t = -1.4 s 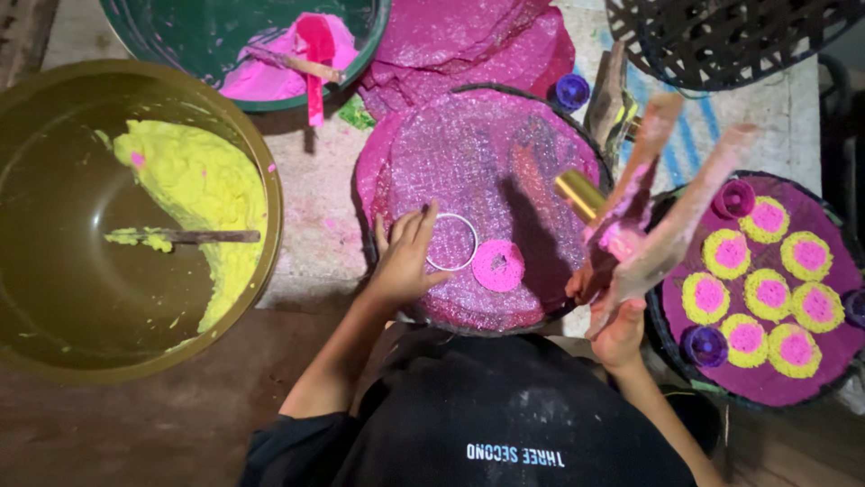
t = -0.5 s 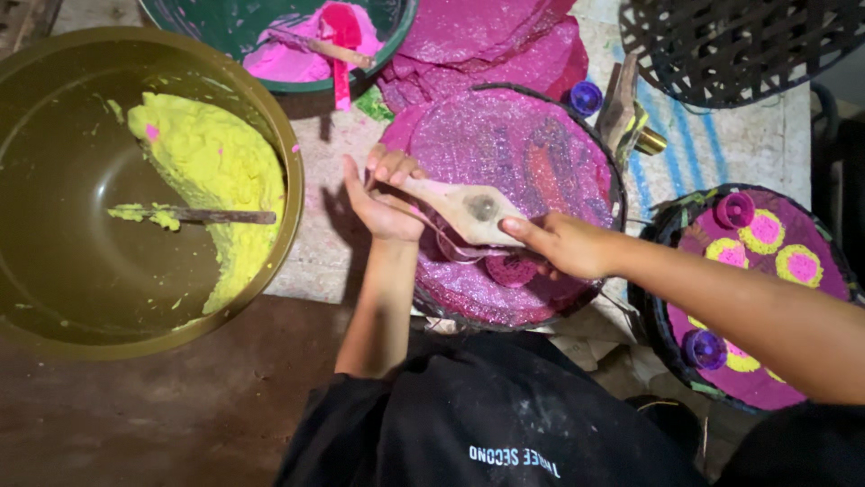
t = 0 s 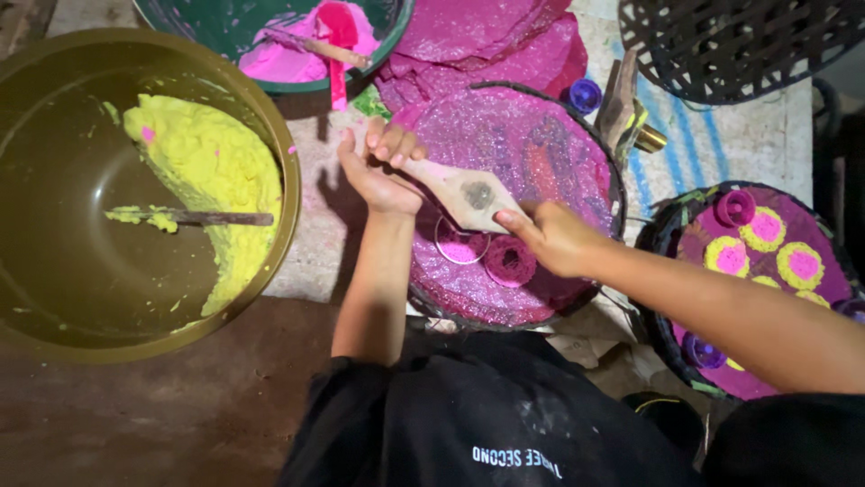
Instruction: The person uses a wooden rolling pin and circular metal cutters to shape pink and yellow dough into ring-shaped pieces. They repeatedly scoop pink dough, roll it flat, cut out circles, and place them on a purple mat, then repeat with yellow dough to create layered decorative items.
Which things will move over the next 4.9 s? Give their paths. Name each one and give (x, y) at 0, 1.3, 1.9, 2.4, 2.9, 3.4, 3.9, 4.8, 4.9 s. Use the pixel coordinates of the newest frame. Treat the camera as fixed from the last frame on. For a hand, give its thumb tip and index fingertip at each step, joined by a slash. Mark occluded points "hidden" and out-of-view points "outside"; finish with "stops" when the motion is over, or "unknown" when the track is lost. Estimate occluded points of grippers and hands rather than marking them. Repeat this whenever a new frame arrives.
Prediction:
wooden dough press with brass nozzle: (470, 198) (549, 175) (538, 224) (447, 424) (238, 198) outside outside (172, 94) (267, 124)
white ring mold: (462, 238) (462, 231) (458, 147) stops
wooden spatula coated in pink dough: (318, 47) (318, 47) (318, 47) (318, 47) (318, 47) outside (287, 21) (339, 86) (319, 122)
left hand: (344, 131)/(372, 147) (457, 270)/(458, 184) (497, 238)/(518, 199) (410, 404)/(402, 399) (225, 228)/(250, 221) (178, 12)/outside (209, 3)/outside (161, 135)/(220, 51) (322, 135)/(334, 118)
right hand: (498, 213)/(509, 226) (591, 220)/(556, 232) (576, 296)/(584, 257) (498, 474)/(509, 414) (396, 89)/(360, 75) (304, 19)/outside (316, 36)/(320, 35) (387, 88)/(367, 69) (376, 125)/(339, 113)

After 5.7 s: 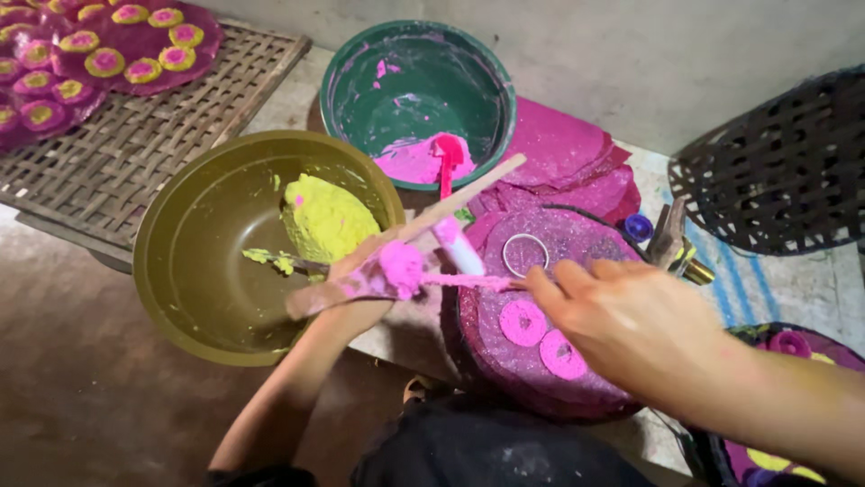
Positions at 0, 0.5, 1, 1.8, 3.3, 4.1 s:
wooden dough press with brass nozzle: (408, 252) (399, 224) (409, 189) (414, 178) (719, 338) (697, 341)
white ring mold: (526, 256) (526, 256) (526, 256) (526, 256) (526, 256) (522, 304)
wooden spatula coated in pink dough: (480, 281) (476, 253) (470, 250) hidden (439, 172) (439, 172)
left hand: (415, 262)/(418, 237) (409, 236)/(396, 205) (421, 206)/(408, 172) (417, 251)/(428, 231) (485, 290)/(483, 271) (510, 337)/(513, 334)
right hand: (566, 316)/(531, 281) (577, 295)/(543, 263) (506, 282)/(496, 252) (505, 136)/(486, 103) (678, 416)/(657, 365) (654, 417)/(640, 374)

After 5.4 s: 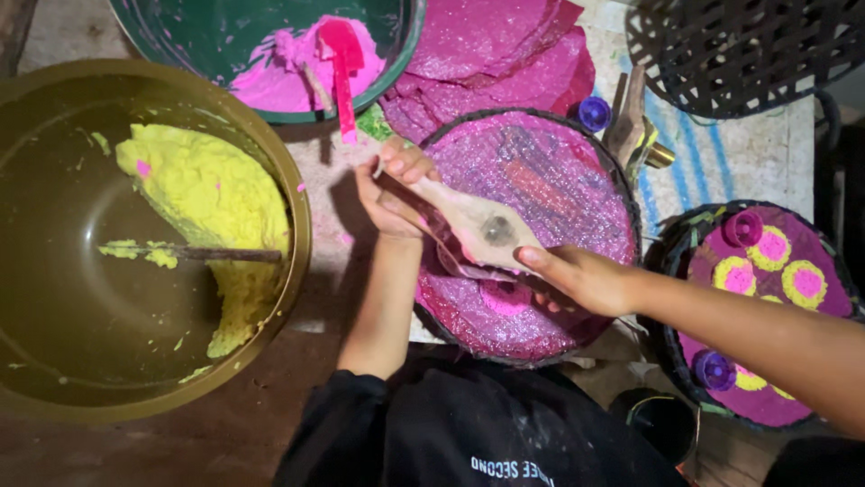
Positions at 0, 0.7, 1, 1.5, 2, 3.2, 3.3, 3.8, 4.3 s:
wooden dough press with brass nozzle: (484, 233) (471, 231) (504, 210) (534, 193) (609, 242) (658, 267) stops
white ring mold: (459, 252) (459, 252) (459, 252) (458, 246) (462, 245) (459, 242) (457, 241) outside (468, 150)
left hand: (367, 161)/(386, 163) (356, 157)/(377, 159) (394, 140)/(416, 138) (441, 200)/(445, 187) (464, 267)/(474, 218) (453, 220)/(452, 211) (451, 214)/(452, 210) (288, 31)/(272, 19) (453, 183)/(456, 176)
right hand: (530, 248)/(541, 299) (508, 253)/(522, 291) (540, 235)/(533, 244) (569, 242)/(551, 243) (632, 311)/(576, 285) (673, 336)/(615, 297) (671, 338)/(621, 297) (670, 329)/(630, 286) (670, 336)/(620, 288)

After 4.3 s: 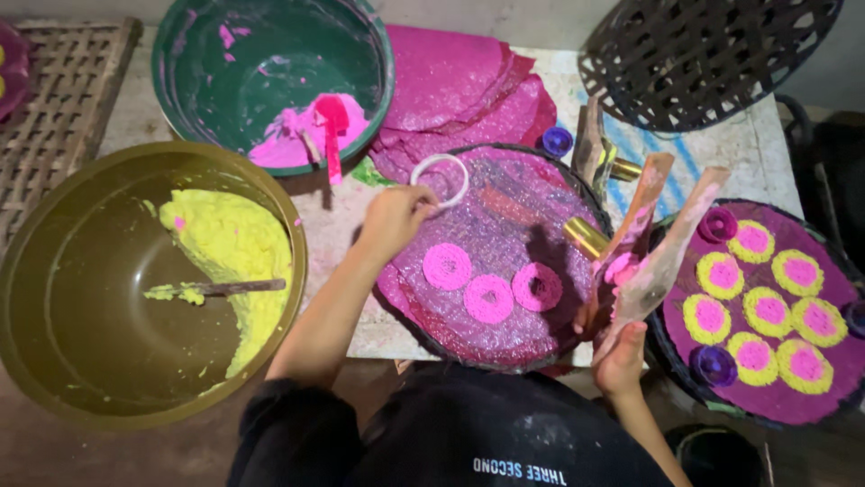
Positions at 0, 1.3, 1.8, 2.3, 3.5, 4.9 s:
wooden dough press with brass nozzle: (631, 265) (622, 270) (477, 272) (476, 260) (431, 251) (540, 212)
white ring mold: (439, 181) (442, 270) (436, 274) (427, 281) (427, 281) (442, 271)
left hand: (430, 212)/(433, 205) (447, 302)/(420, 234) (469, 259)/(455, 232) (332, 207)/(385, 190) (314, 206)/(345, 220) (447, 302)/(432, 230)
right hand: (648, 331)/(601, 293) (640, 337)/(592, 300) (501, 328)/(509, 318) (531, 255)/(530, 302) (462, 265)/(469, 268) (576, 259)/(543, 271)

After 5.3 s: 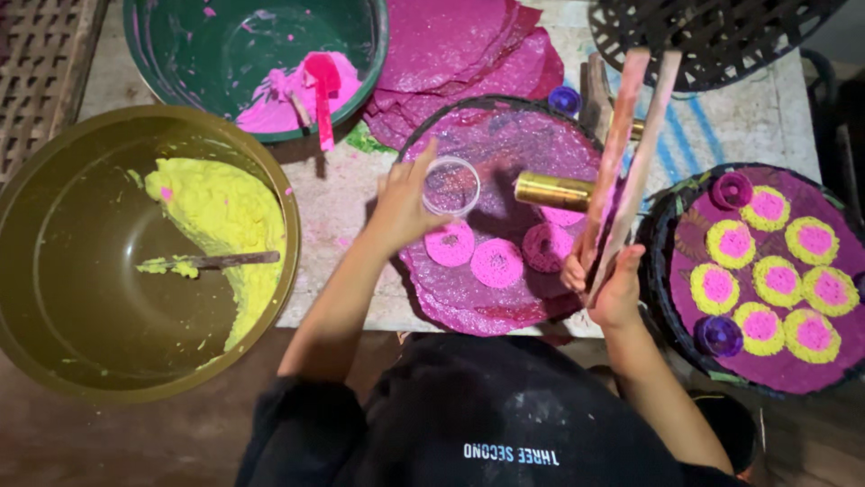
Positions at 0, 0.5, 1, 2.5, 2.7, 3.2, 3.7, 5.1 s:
wooden dough press with brass nozzle: (611, 192) (556, 228) (500, 188) (459, 404) (453, 438) (332, 298) (377, 258) (390, 274)
white ring mold: (450, 187) (447, 160) stops
left hand: (458, 226)/(434, 144) (462, 237)/(483, 165) (435, 122)/(444, 148) (477, 404)/(468, 390) (415, 427)/(417, 409) (272, 349)/(306, 329) (349, 316)/(363, 302) (375, 335)/(392, 316)
right hand: (646, 248)/(580, 250) (589, 257)/(554, 311) (535, 212)/(543, 227) (524, 428)/(522, 342) (480, 486)/(491, 418) (469, 232)/(472, 220) (429, 276)/(402, 289) (480, 311)/(435, 323)

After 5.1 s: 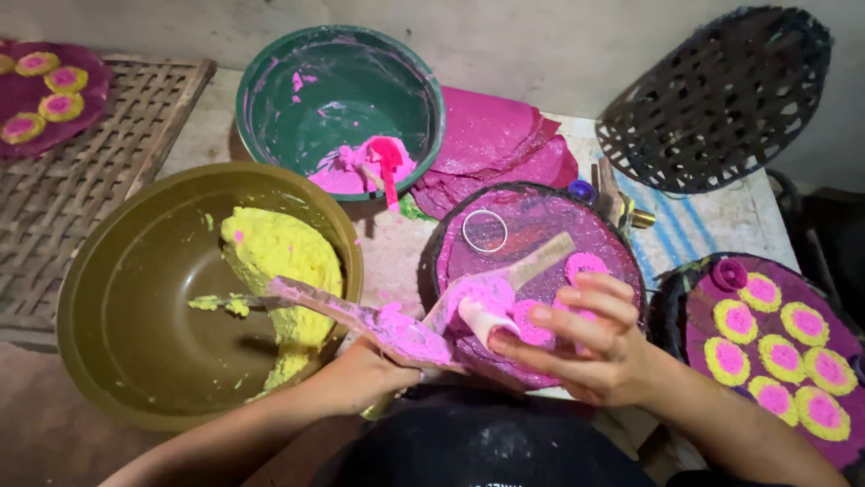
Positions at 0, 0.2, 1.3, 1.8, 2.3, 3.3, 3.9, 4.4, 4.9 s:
wooden dough press with brass nozzle: (439, 322) (437, 308) (289, 322) (188, 281) (177, 260) (256, 266) (253, 262) (259, 263) (259, 259)
red plastic spatula: (388, 169) (388, 169) (388, 169) (394, 143) (416, 159) (342, 328) (341, 358) (340, 312) (337, 351)
left hand: (423, 377)/(438, 361) (432, 352)/(434, 323) (308, 330)/(265, 302) (215, 345)/(193, 334) (208, 265)/(139, 240) (262, 273)/(214, 248) (259, 266)/(194, 246) (267, 271)/(215, 241) (254, 268)/(209, 244)
right hand: (537, 345)/(505, 349) (561, 353)/(536, 347) (503, 272)/(492, 252) (391, 160)/(417, 146) (435, 140)/(436, 140) (281, 332)/(264, 309) (313, 348)/(290, 325) (307, 317)/(293, 303) (301, 338)/(288, 324)

